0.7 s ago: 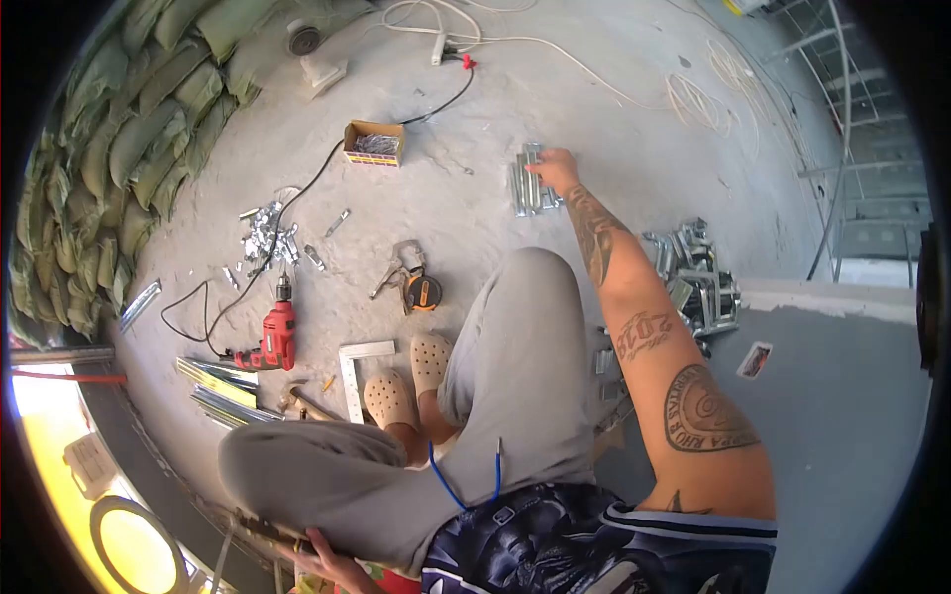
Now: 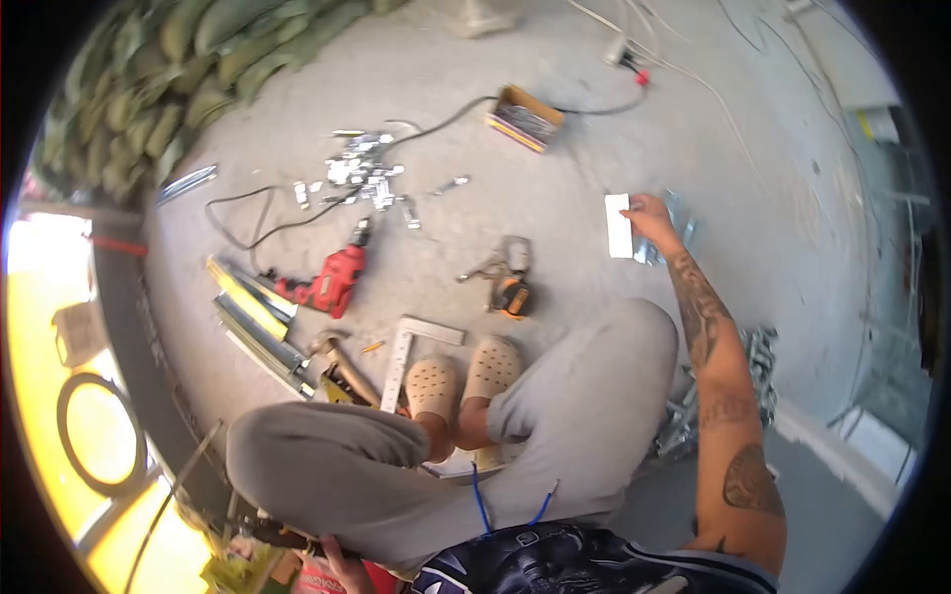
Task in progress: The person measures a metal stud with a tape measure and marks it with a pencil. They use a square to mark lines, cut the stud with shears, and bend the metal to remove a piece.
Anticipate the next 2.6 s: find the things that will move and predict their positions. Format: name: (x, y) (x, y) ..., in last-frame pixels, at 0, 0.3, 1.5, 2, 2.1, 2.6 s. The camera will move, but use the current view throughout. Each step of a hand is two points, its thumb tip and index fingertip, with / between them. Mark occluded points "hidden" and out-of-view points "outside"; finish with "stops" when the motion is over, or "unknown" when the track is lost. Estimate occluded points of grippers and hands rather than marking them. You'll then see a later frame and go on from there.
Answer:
short metal stud piece: (618, 226) (457, 200) (290, 128) stops
yellow-handled tin snips: (282, 536) (288, 518) (330, 469) (600, 564) (626, 513) (597, 470)
left hand: (314, 538)/(292, 525) (340, 530)/(282, 515) (373, 485)/(325, 454) outside/(503, 553) outside/(477, 556) (318, 222)/(323, 215)
right hand: (617, 210)/(623, 203) (444, 191)/(450, 185) (659, 369)/(642, 354) (618, 562)/(622, 481) (656, 512)/(653, 455) (623, 465)/(606, 422)

